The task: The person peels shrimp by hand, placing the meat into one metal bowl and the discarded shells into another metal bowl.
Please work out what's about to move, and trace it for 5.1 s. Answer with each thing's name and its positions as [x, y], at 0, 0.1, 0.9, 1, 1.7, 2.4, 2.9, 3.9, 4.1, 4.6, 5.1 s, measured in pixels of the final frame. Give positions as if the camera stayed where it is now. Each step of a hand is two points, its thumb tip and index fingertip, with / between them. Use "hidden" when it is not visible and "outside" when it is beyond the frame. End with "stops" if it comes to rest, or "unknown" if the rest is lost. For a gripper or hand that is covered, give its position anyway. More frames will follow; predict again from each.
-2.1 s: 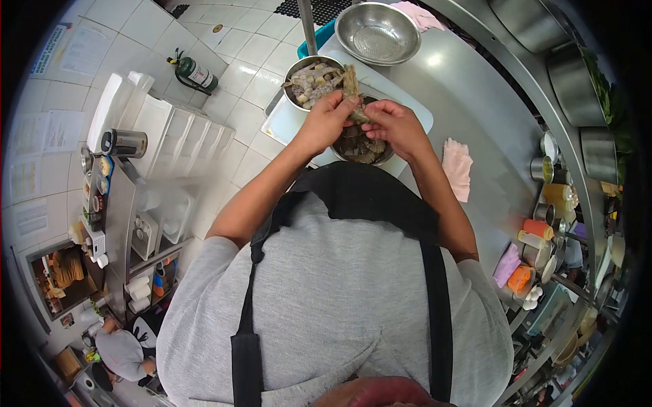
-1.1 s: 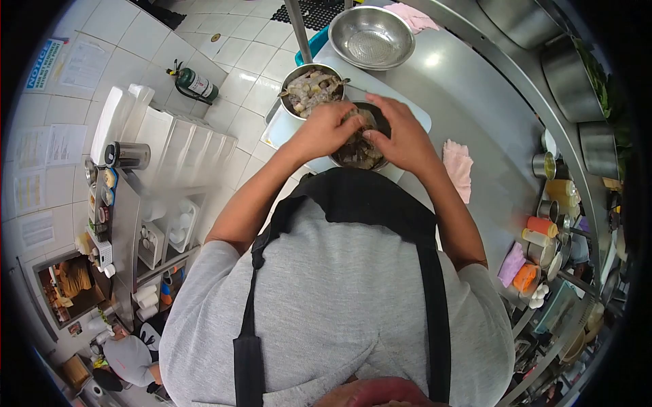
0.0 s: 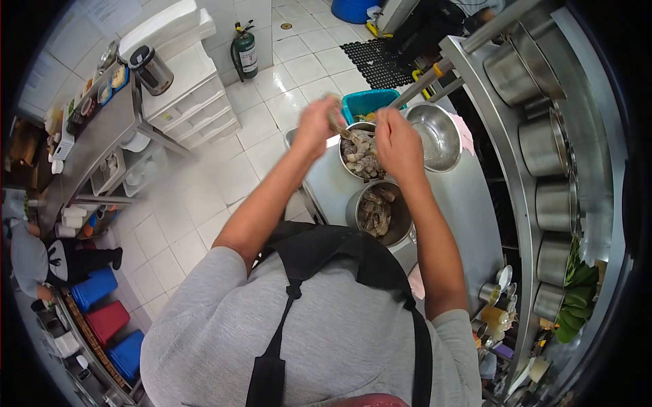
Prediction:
raw shrimp: [334, 114] [303, 101] [403, 191] [408, 196] [417, 213] [422, 220] [419, 228] [428, 180] [426, 181] [415, 212] hidden
left hand: [330, 98]/[339, 102] [298, 92]/[307, 91] [401, 193]/[399, 198] [407, 195]/[402, 204] [411, 207]/[408, 211] [413, 214]/[411, 216] [412, 225]/[414, 222] [429, 168]/[430, 166] [425, 183]/[429, 184] [424, 208]/[424, 213] [405, 156]/[403, 162]
right hand: [382, 119]/[383, 120] [369, 91]/[374, 87] [406, 202]/[411, 183] [410, 208]/[417, 193] [429, 209]/[418, 205] [419, 220]/[419, 214] [418, 215]/[416, 215] [424, 216]/[425, 215] [433, 213]/[434, 213] [425, 201]/[428, 205] [416, 187]/[414, 187]

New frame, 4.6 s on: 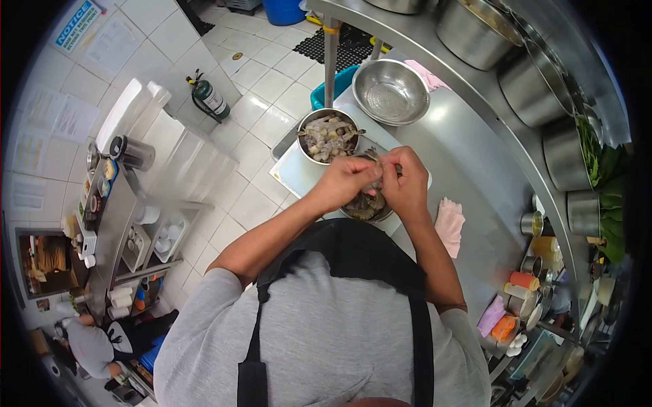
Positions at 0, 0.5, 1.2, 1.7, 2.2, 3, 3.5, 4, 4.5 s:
raw shrimp: hidden hidden hidden [366, 174] [381, 163] [274, 121] [280, 130] [359, 154] [371, 157]
left hand: [380, 167]/[387, 172] [344, 125]/[351, 131] [275, 101]/[280, 103] [343, 162]/[345, 177] [381, 167]/[380, 170] [269, 118]/[275, 119] [274, 130]/[283, 134] [362, 155]/[357, 171] [369, 156]/[365, 170]
right hand: [381, 160]/[387, 162] [370, 150]/[370, 150] [372, 200]/[373, 198] [383, 177]/[386, 172] [390, 173]/[389, 153] [330, 129]/[327, 124] [290, 141]/[285, 115] [367, 161]/[363, 144] [385, 157]/[377, 142]

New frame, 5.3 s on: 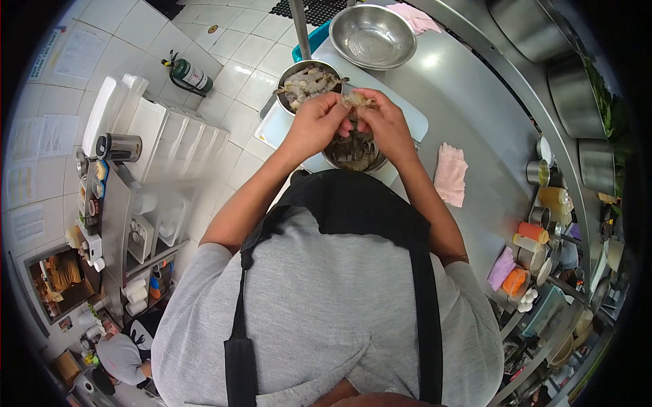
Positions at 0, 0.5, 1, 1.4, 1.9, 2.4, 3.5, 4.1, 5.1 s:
raw shrimp: [356, 102] [361, 110] [372, 114] [382, 130] [377, 130] [375, 122] [361, 118] hidden hidden
left hand: [349, 103]/[353, 113] [345, 103]/[350, 108] [358, 114]/[360, 116] [365, 124]/[366, 120] [362, 123]/[364, 120] [364, 120]/[370, 111] [363, 115]/[373, 119] [328, 73]/[343, 80] [234, 47]/[239, 44]
right hand: [367, 106]/[354, 97] [368, 103]/[357, 98] [366, 113]/[367, 111] [380, 115]/[377, 117] [373, 120]/[376, 121] [373, 106]/[371, 101] [366, 108]/[377, 108] [359, 99]/[357, 94] [362, 146]/[364, 144]

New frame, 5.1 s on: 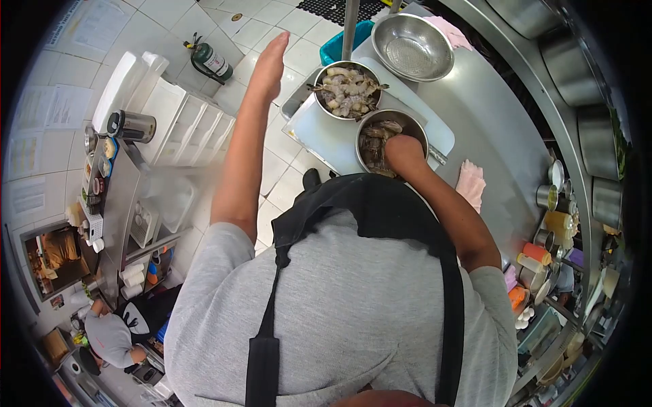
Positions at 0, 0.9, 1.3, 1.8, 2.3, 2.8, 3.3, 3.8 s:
raw shrimp: hidden [392, 120] [418, 123] [407, 122] [391, 105] [268, 58] [341, 80] [395, 105]
left hand: [284, 35]/[285, 33] [389, 130]/[387, 127] [414, 127]/[413, 120] [414, 126]/[408, 127] [401, 110]/[388, 104] [262, 55]/[263, 52] [344, 88]/[352, 87] [395, 110]/[393, 124]
right hand: [393, 154]/[395, 152] [389, 146]/[394, 140] [430, 136]/[432, 128] [421, 140]/[424, 119] [400, 115]/[404, 119] [314, 44]/[326, 40] [353, 88]/[350, 70] [410, 101]/[403, 94]

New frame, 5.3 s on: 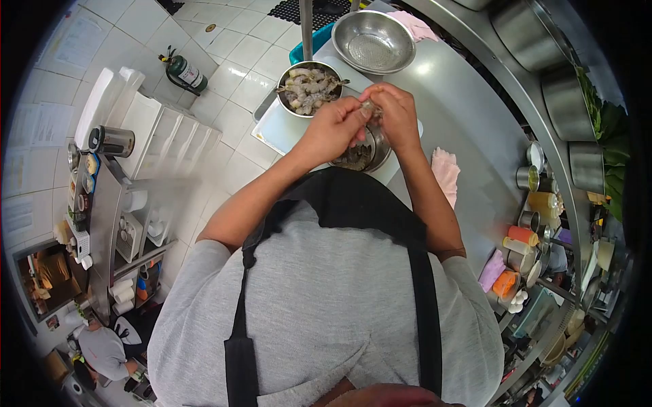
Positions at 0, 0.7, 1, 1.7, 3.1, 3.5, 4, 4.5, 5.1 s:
raw shrimp: [368, 108] [378, 109] [377, 105] [386, 126] [348, 98] [383, 105] [348, 86] hidden hidden
left hand: [368, 112]/[367, 123] [369, 109]/[368, 112] [363, 104]/[365, 109] [370, 120]/[373, 115] [340, 83]/[351, 78] [366, 117]/[371, 117] [349, 94]/[350, 91] [332, 82]/[349, 88] [246, 43]/[252, 48]
right hand: [374, 97]/[362, 93] [387, 97]/[373, 91] [372, 108]/[367, 102] [382, 111]/[381, 113] [391, 100]/[389, 98] [371, 107]/[377, 105] [377, 91]/[386, 94] [330, 99]/[329, 95] [352, 132]/[353, 133]

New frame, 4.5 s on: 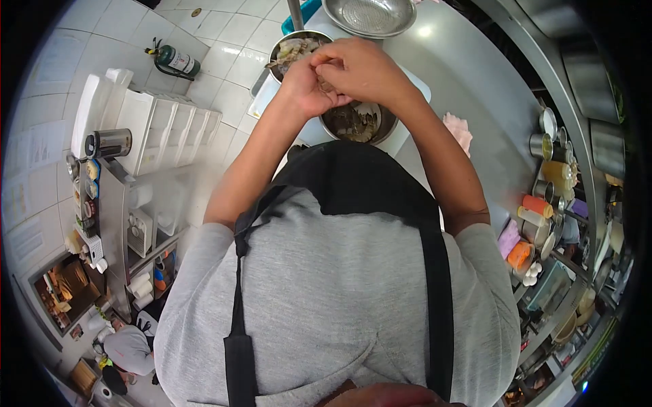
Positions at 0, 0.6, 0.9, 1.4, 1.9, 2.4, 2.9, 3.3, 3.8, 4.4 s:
raw shrimp: hidden hidden hidden [348, 87] [360, 82] [341, 68] [205, 77] [248, 67] [333, 61] [360, 68]
left hand: [326, 50]/[345, 55] [226, 21]/[235, 26] [247, 17]/[262, 15] [347, 103]/[335, 96] [351, 85]/[351, 85] [346, 71]/[338, 70] [198, 76]/[205, 69] [248, 68]/[261, 62] [336, 62]/[336, 80] [348, 58]/[349, 70]
right hand: [324, 69]/[323, 65] [354, 102]/[355, 102] [358, 111]/[359, 107] [353, 99]/[353, 104] [372, 95]/[370, 70] [355, 80]/[359, 79] [235, 13]/[242, 5] [256, 71]/[238, 56] [342, 57]/[338, 51] [365, 69]/[356, 59]

